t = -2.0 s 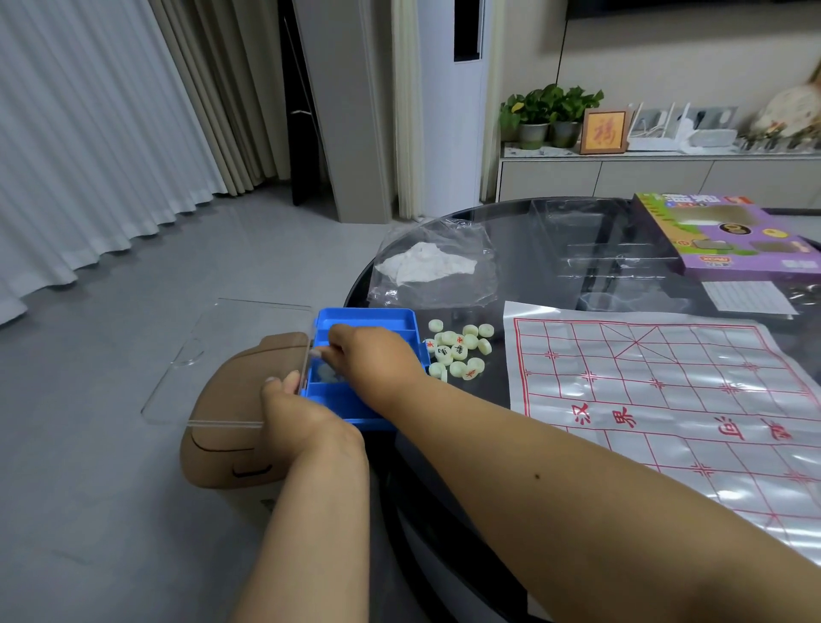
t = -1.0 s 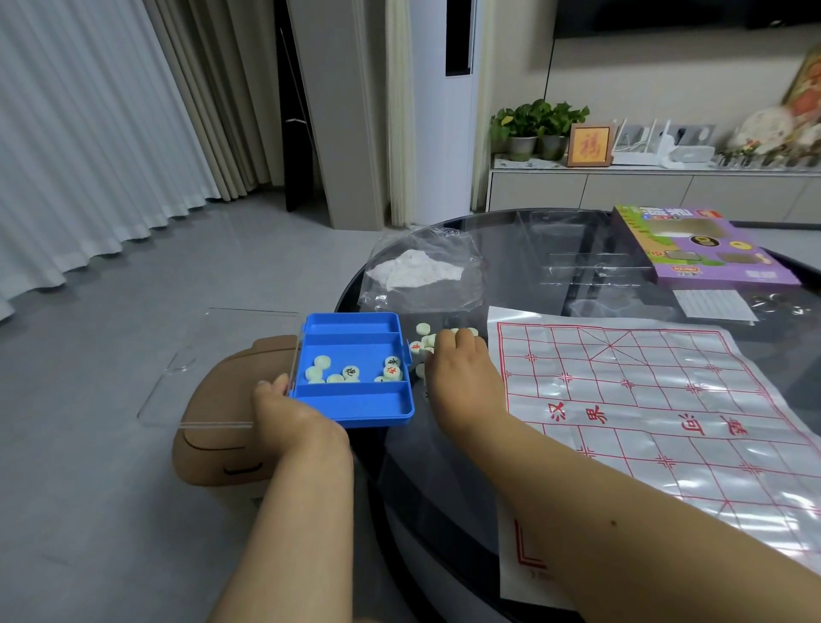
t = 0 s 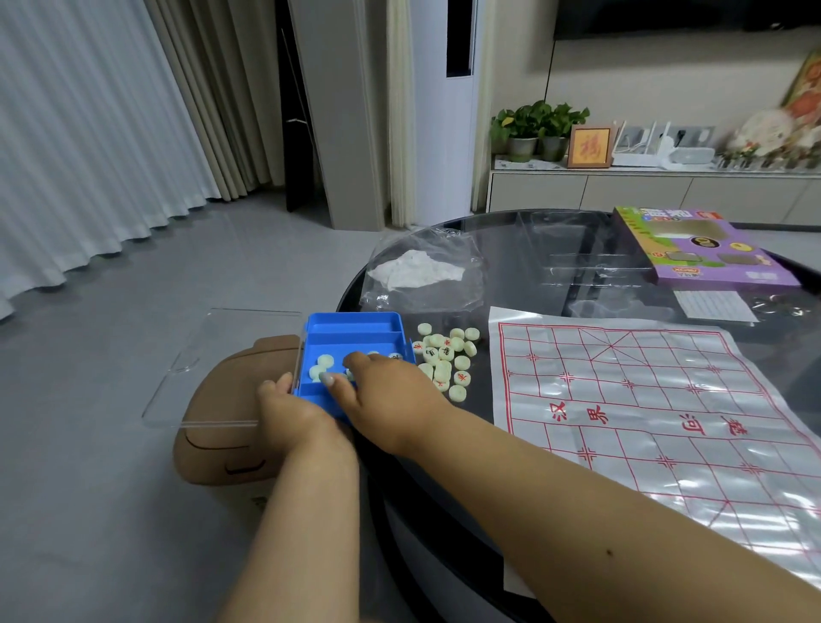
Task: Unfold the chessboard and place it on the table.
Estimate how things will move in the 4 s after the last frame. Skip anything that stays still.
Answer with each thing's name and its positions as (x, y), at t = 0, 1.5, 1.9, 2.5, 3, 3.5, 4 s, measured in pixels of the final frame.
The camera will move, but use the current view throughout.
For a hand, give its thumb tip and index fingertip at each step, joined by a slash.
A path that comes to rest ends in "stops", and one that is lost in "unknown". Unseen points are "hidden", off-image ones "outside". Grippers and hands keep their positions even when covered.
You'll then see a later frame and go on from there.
blue plastic box with clear lid: (354, 365) (355, 367) (354, 366) (346, 366) (345, 366) (321, 374) (320, 376)
left hand: (285, 380)/(301, 367) (282, 390)/(293, 374) (279, 389)/(301, 377) (264, 384)/(279, 366) (260, 384)/(280, 360) (232, 392)/(257, 376) (232, 394)/(255, 380)
right hand: (326, 366)/(353, 371) (317, 364)/(325, 356) (304, 358)/(310, 363) (286, 363)/(304, 375) (284, 358)/(326, 389) (343, 298)/(370, 329) (367, 326)/(393, 351)

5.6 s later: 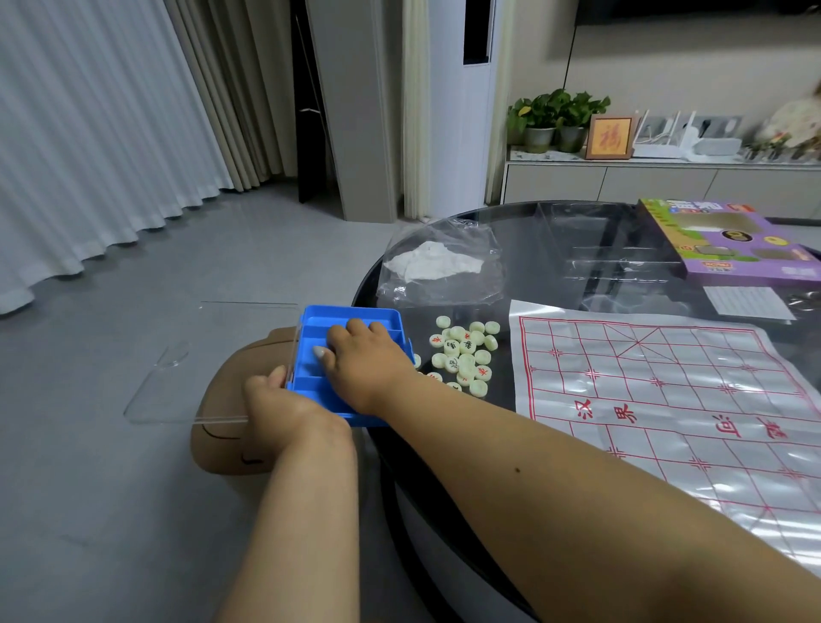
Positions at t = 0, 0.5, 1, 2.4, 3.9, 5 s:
right hand: (319, 346)/(338, 349) (312, 352)/(329, 376) (317, 347)/(356, 373) (434, 274)/(421, 311) (338, 347)/(386, 360) (413, 309)/(434, 324)

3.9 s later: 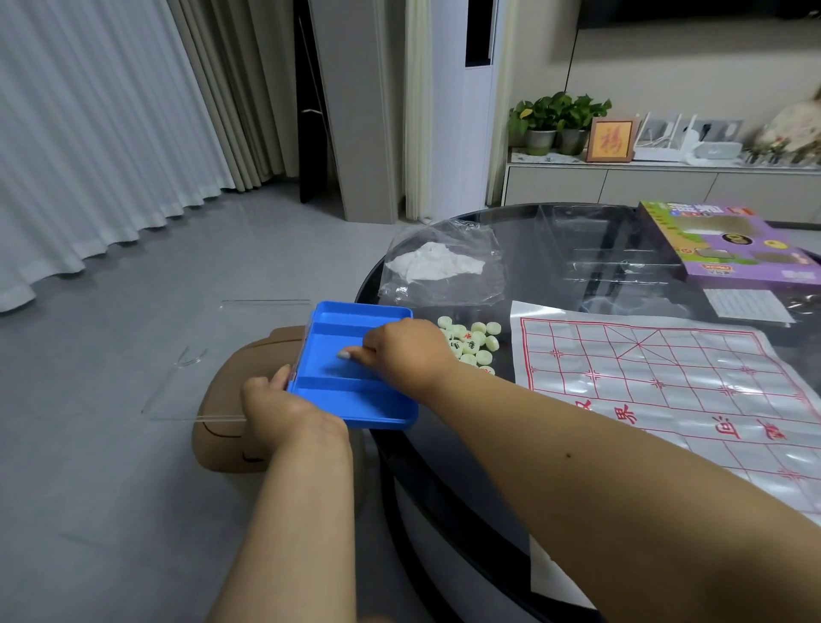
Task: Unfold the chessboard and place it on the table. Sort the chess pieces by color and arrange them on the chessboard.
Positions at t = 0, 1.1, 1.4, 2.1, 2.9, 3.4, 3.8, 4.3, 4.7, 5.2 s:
blue plastic box with clear lid: (355, 361) (355, 361) (356, 347) (472, 264) (493, 245) (491, 259) stops
round chess piece with red character: hidden hidden hidden hidden (473, 376) (473, 376) (473, 376) (473, 376) (472, 376) (459, 387)
left hand: (271, 379)/(291, 359) (276, 383)/(294, 373) (270, 372)/(292, 360) (377, 277)/(411, 271) (435, 265)/(435, 256) (431, 266)/(428, 274) (449, 374)/(453, 365) (460, 395)/(453, 383) (438, 385)/(435, 365) (429, 382)/(429, 363)
right hand: (340, 347)/(388, 359) (415, 309)/(435, 324) (440, 276)/(451, 314) (516, 298)/(499, 275) (530, 242)/(533, 243) (530, 272)/(524, 272) (488, 386)/(486, 372) (489, 378)/(498, 395) (479, 371)/(478, 353) (482, 355)/(477, 360)

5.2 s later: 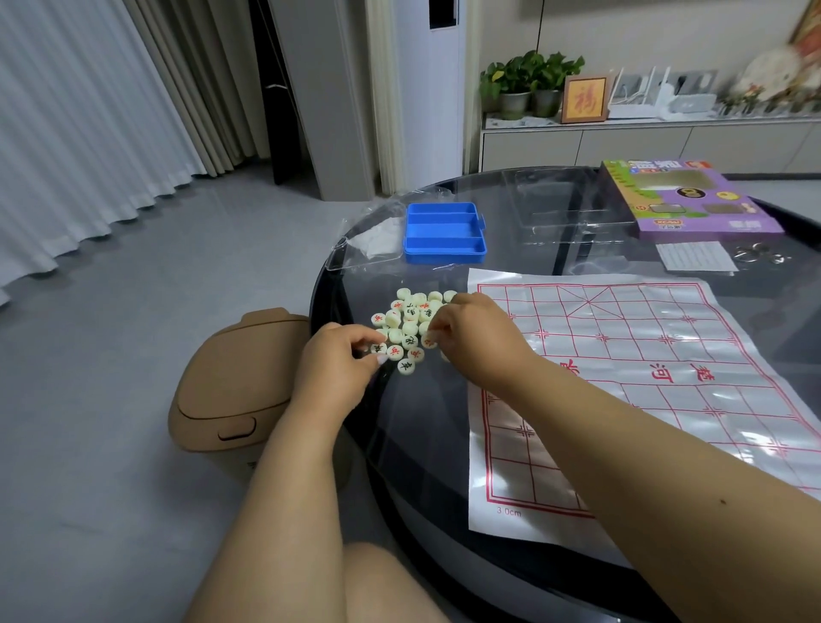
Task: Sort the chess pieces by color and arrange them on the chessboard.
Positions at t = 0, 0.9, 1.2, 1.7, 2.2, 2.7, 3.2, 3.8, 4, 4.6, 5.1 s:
round chess piece with red character: (416, 355) (413, 370) (403, 381) stops
round chess piece with red character: (395, 352) (395, 352) (399, 351) (406, 366) stops
round chess piece with red character: hidden hidden hidden hidden (426, 328) (431, 325) (430, 327) (432, 354) stops
left hand: (386, 353)/(385, 334) (355, 375)/(386, 350) (357, 372)/(384, 336) (380, 342)/(400, 320) (387, 338)/(399, 329) (396, 325)/(398, 334) (395, 333)/(399, 338) (385, 335)/(408, 333) (382, 331)/(418, 326) (366, 324)/(383, 313) (388, 320)/(392, 313)
right hand: (434, 323)/(432, 328) (440, 366)/(404, 362) (426, 354)/(396, 331) (421, 343)/(403, 334) (428, 346)/(406, 337) (438, 321)/(428, 310) (427, 321)/(422, 312) (436, 329)/(420, 327) (459, 319)/(440, 323) (431, 315)/(431, 306) (416, 323)/(429, 312)

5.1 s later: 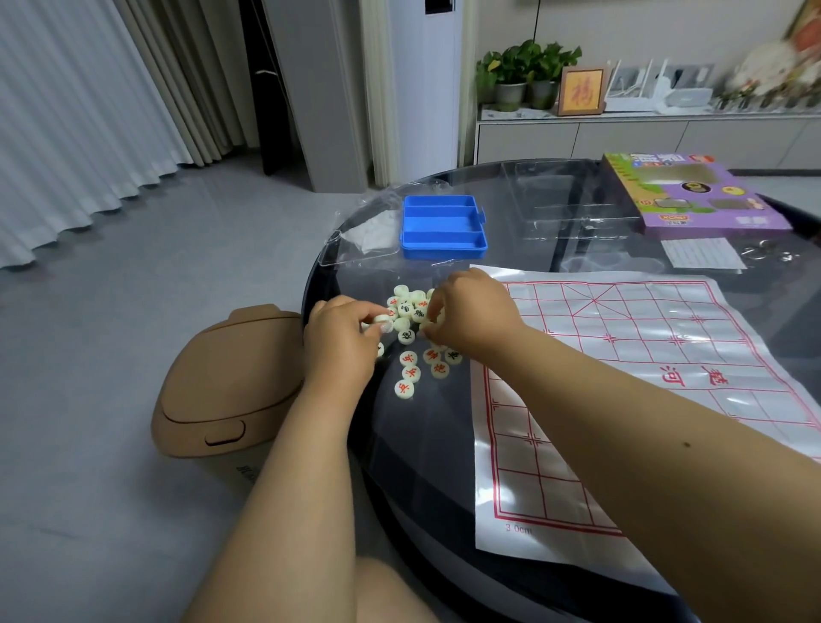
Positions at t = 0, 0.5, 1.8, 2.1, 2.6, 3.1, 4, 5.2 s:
round chess piece with red character: (382, 320) (357, 362) (374, 377) stops
round chess piece with black character: hidden (368, 324) (368, 322) (368, 323) (359, 320) (360, 368) hidden hidden
round chess piece with red character: hidden (402, 323) (403, 324) (406, 325) (417, 329) (415, 347) stops
left hand: (385, 319)/(389, 311) (342, 364)/(360, 357) (360, 332)/(371, 312) (371, 327)/(376, 315) (352, 309)/(356, 316) (356, 340)/(361, 342) (385, 344)/(390, 335) (392, 308)/(405, 318)
right hand: (415, 322)/(428, 310) (412, 320)/(415, 315) (404, 322)/(390, 310) (398, 318)/(396, 308) (411, 310)/(407, 307) (414, 325)/(401, 323) (420, 327)/(418, 316) (465, 300)/(440, 294)

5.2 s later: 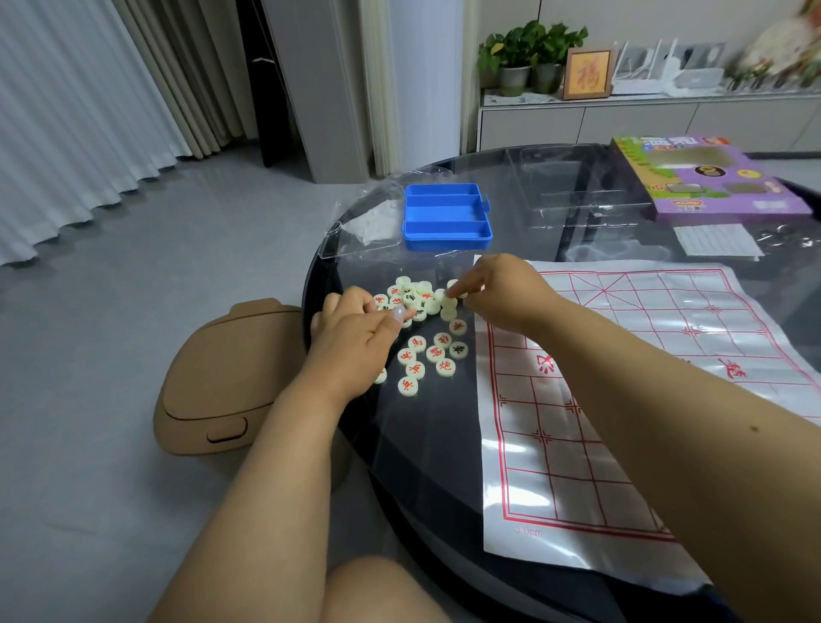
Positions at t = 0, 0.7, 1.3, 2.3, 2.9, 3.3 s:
round chess piece with black character: (448, 312) (421, 321) (417, 321) hidden hidden hidden
left hand: (395, 302)/(409, 312) (399, 309)/(392, 342) (400, 300)/(392, 318) (397, 301)/(396, 314) (366, 286)/(383, 326) (374, 292)/(388, 332)
right hand: (471, 292)/(445, 287) (436, 313)/(418, 311) (438, 314)/(449, 307) (455, 306)/(448, 306) (421, 308)/(434, 303) (434, 300)/(435, 304)

